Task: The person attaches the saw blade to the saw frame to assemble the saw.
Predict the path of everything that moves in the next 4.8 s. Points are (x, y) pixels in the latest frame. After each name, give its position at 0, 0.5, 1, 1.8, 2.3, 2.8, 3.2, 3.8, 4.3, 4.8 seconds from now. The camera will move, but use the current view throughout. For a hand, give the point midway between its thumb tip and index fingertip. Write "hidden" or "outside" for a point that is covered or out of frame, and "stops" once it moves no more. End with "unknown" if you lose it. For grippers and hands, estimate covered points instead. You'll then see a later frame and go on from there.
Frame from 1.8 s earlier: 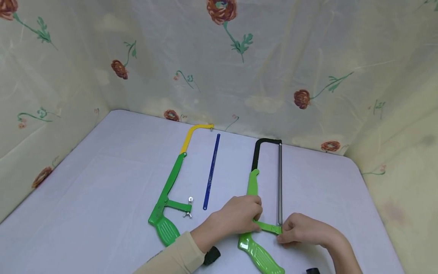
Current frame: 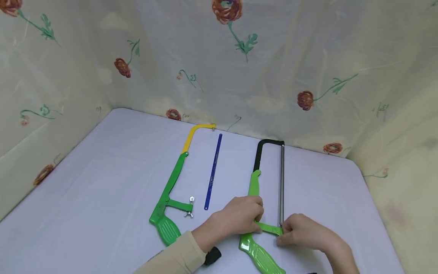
left hand: (264, 222) (264, 222) (264, 222) (264, 221) (263, 219) (262, 219) (259, 217) (257, 215) stops
right hand: (286, 234) (285, 234) (284, 236) (287, 235) (289, 233) (287, 233) (284, 230) (279, 227) (282, 226) (281, 223)

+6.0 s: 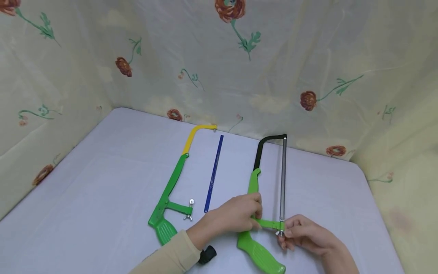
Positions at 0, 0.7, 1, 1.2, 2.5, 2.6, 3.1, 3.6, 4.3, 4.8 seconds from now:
left hand: (265, 219) (270, 224) (272, 227) (273, 228) (262, 201) (259, 197) (246, 185) (225, 181) (206, 184) (204, 186)
right hand: (288, 229) (291, 236) (294, 238) (296, 238) (285, 198) (284, 197) (278, 196) (270, 196) (261, 197) (252, 197)

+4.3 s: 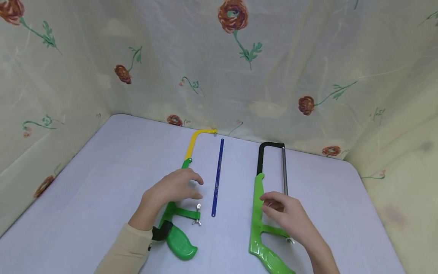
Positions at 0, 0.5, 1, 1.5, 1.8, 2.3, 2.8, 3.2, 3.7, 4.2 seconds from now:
left hand: (212, 187) (209, 190) (207, 194) (207, 196) (207, 198) (208, 200) (205, 203) (202, 209) stops
right hand: (266, 198) (258, 199) (247, 200) (237, 200) (230, 202) (223, 203) (219, 205) (220, 208) (233, 207) (237, 207)

